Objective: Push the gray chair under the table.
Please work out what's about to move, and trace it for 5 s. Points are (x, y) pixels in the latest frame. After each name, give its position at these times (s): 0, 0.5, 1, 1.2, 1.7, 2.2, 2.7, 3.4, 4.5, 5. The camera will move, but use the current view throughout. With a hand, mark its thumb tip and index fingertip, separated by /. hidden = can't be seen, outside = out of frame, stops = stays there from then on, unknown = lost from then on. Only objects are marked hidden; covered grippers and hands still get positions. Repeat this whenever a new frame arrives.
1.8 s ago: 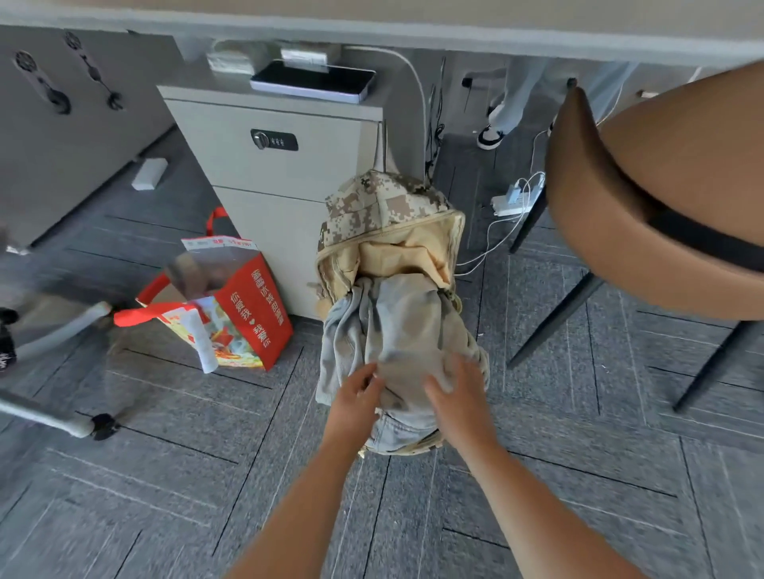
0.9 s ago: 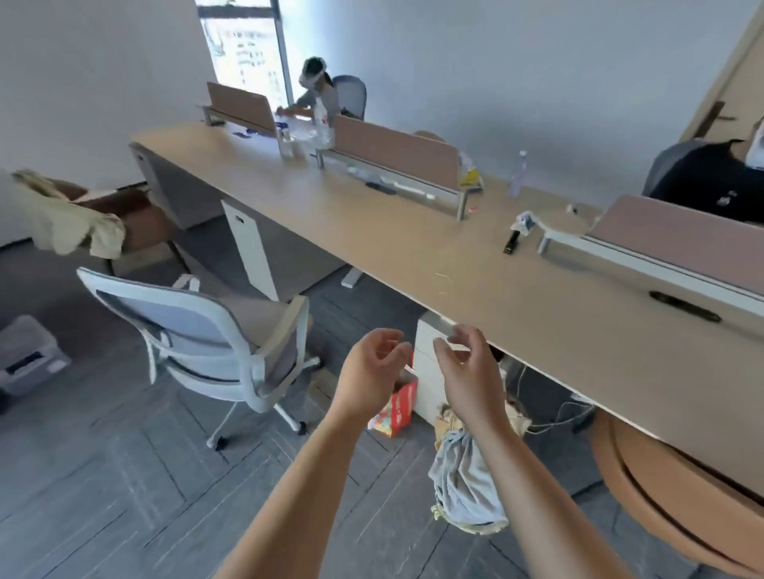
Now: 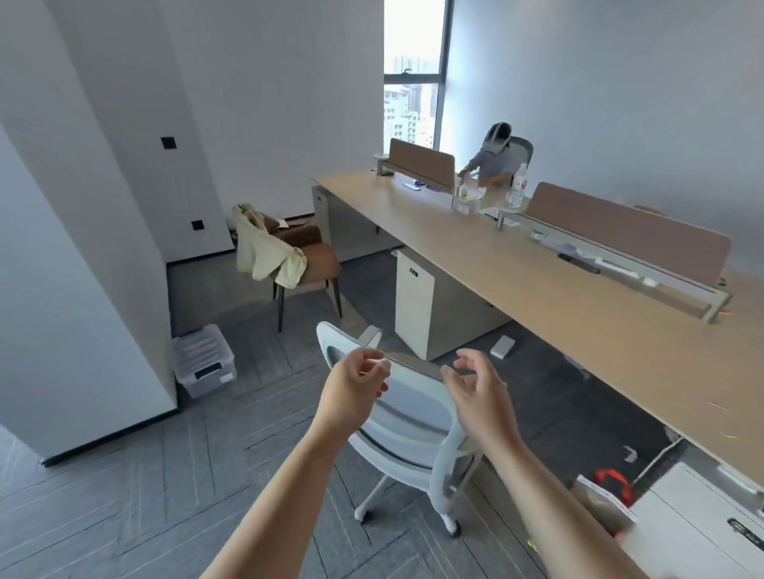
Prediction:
gray office chair: (408, 424) (408, 424) (408, 424) (408, 424) (402, 415) (404, 410) (408, 401) (434, 375) (492, 348) (503, 346)
left hand: (383, 361)/(386, 358) (364, 306)/(362, 304) (361, 318)/(364, 319) (362, 324)/(364, 326) (363, 332)/(346, 346) (360, 331)/(349, 340) (356, 310)/(346, 314) (406, 287)/(395, 292) (489, 263)/(474, 265) (509, 265)/(493, 267)
right hand: (446, 368)/(454, 355) (403, 309)/(410, 308) (400, 334)/(412, 337) (393, 337)/(409, 339) (369, 340)/(394, 356) (373, 343)/(398, 370) (359, 320)/(375, 348) (408, 296)/(422, 323) (495, 267)/(507, 290) (518, 265)/(533, 291)

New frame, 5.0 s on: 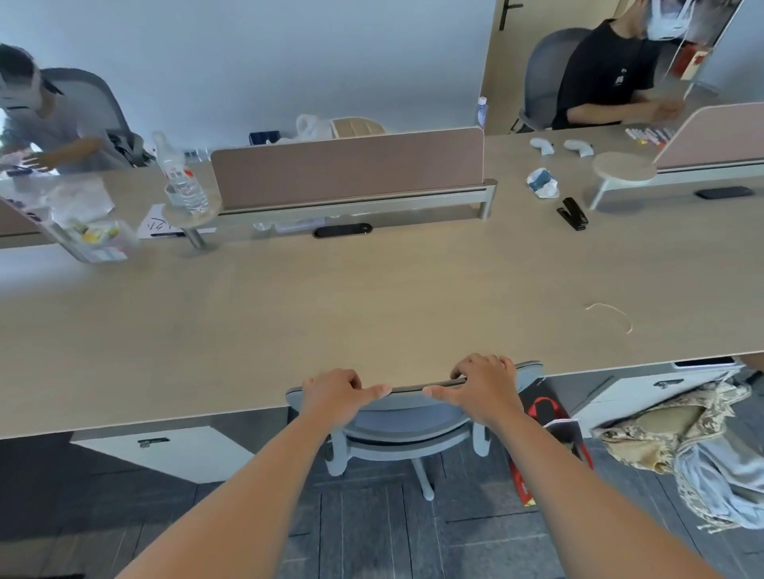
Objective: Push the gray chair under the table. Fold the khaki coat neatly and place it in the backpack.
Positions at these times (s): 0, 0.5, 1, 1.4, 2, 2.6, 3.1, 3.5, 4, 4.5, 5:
gray office chair: (408, 424) (413, 417) (422, 421) (265, 493) stops
left hand: (390, 382)/(356, 398) (393, 374)/(362, 388) (384, 382)/(370, 386) (284, 410)/(278, 407) unknown
right hand: (425, 386)/(451, 384) (427, 381)/(451, 378) (437, 376)/(457, 370) (348, 386)/(362, 367) outside unknown

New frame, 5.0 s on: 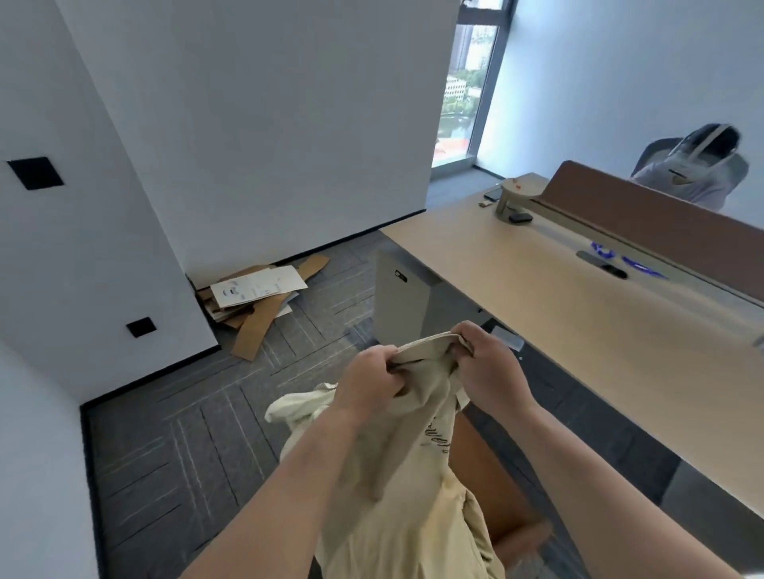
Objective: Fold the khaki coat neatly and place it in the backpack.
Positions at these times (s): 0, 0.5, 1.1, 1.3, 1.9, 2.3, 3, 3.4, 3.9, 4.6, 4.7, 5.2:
khaki coat: (400, 472) (513, 504) outside outside outside outside outside outside outside outside outside outside
left hand: (396, 382)/(398, 379) outside/(757, 517) unknown
right hand: (465, 351)/(448, 350) outside unknown

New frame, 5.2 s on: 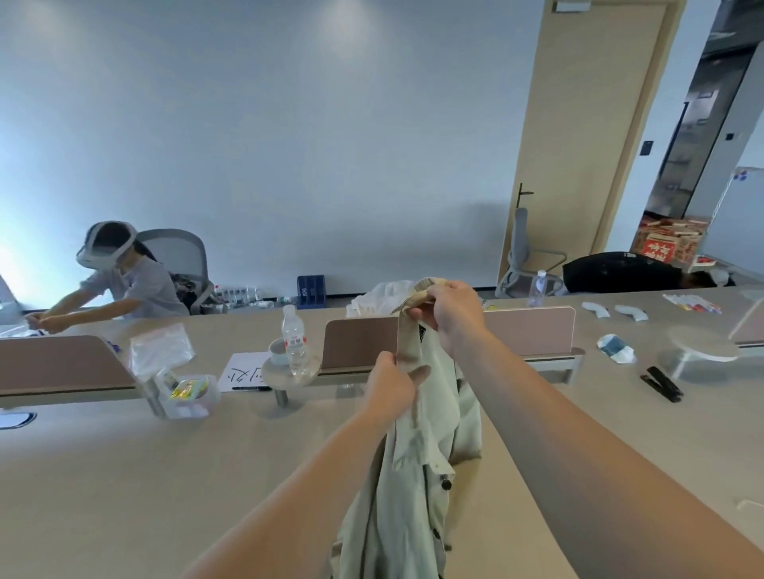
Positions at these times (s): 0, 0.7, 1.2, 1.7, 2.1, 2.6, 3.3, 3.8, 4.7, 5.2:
khaki coat: (412, 448) (402, 441) (425, 450) (435, 463) (415, 472) (412, 432) (426, 470) (422, 503) (417, 485) (405, 401)
left hand: (425, 365)/(407, 368) (343, 327)/(347, 341) (322, 379)/(324, 378) (316, 392)/(323, 397) (324, 342)/(339, 335) (299, 260)/(287, 283) (279, 358)/(292, 365) (264, 372)/(260, 380) (241, 339)/(238, 357) (215, 168)/(216, 175)
right hand: (433, 297)/(425, 290) (430, 319)/(435, 328) (408, 311)/(404, 313) (430, 318)/(425, 318) (486, 354)/(492, 363) (502, 297)/(503, 302) (452, 379)/(457, 374) (353, 448)/(360, 450) (349, 447)/(349, 456) (298, 183)/(298, 200)

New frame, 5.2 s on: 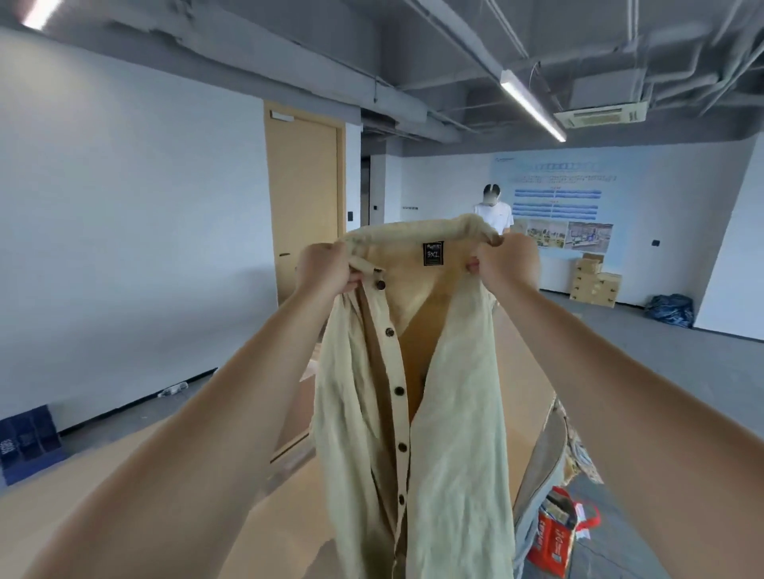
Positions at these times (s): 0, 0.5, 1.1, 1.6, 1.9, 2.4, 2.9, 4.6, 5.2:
khaki coat: (415, 406) (413, 434) (427, 453) (413, 521) (420, 561) (420, 561) (420, 561) (372, 578) outside
left hand: (342, 255)/(352, 260) (382, 288)/(388, 310) (424, 327)/(428, 340) (432, 378)/(431, 374) (429, 412)/(430, 412) (411, 484)/(415, 489) (381, 538)/(378, 528) outside outside
right hand: (489, 254)/(480, 263) (479, 292)/(479, 315) (481, 332)/(485, 344) (460, 380)/(449, 367) (461, 413)/(455, 405) (461, 486)/(460, 480) (422, 549)/(431, 530) (368, 576)/outside outside

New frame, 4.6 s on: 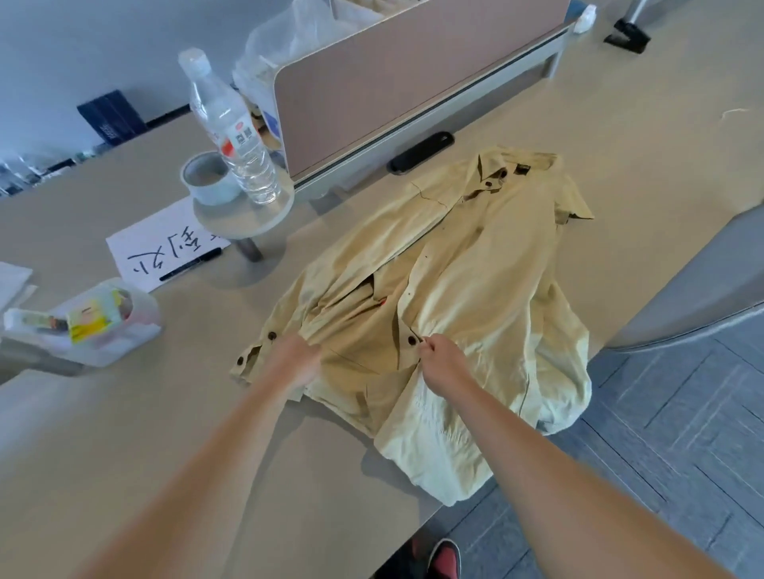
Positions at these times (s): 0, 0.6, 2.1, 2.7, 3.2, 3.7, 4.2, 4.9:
khaki coat: (436, 310) (420, 319) (426, 317) (407, 310) (389, 309) (385, 323) (410, 316) (419, 313)
left hand: (301, 360)/(304, 361) (344, 390)/(345, 408) (487, 228)/(490, 229) (514, 221)/(514, 232) (522, 186)/(491, 183) (504, 215)/(501, 216) (507, 236)/(510, 235) (474, 262)/(488, 271)
right hand: (427, 341)/(422, 357) (438, 378)/(425, 385) (550, 230)/(542, 238) (553, 202)/(558, 209) (512, 122)/(507, 124) (527, 206)/(534, 207) (566, 211)/(564, 221) (543, 230)/(543, 245)

